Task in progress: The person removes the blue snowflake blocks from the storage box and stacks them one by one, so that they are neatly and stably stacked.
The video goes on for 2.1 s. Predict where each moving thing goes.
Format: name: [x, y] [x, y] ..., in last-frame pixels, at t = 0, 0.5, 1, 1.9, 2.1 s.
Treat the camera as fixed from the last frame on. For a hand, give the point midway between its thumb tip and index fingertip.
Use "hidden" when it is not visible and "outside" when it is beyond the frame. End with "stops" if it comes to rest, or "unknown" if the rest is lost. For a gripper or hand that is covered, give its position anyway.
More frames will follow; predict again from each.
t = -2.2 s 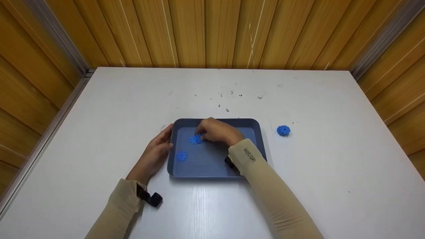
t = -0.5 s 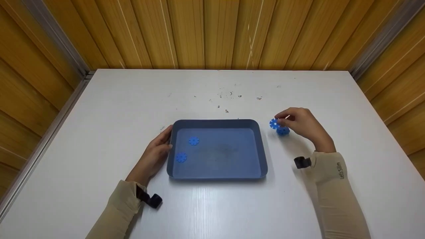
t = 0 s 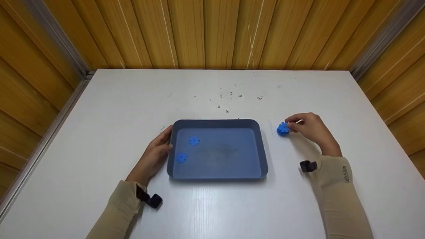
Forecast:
right hand: [291, 126] [293, 128] [293, 127] [289, 122] [282, 119]

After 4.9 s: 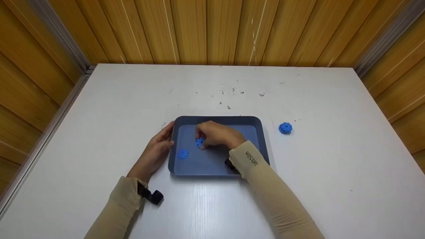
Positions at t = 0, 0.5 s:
blue snowflake block: [200, 143] [212, 139]
right hand: [204, 146] [212, 139]

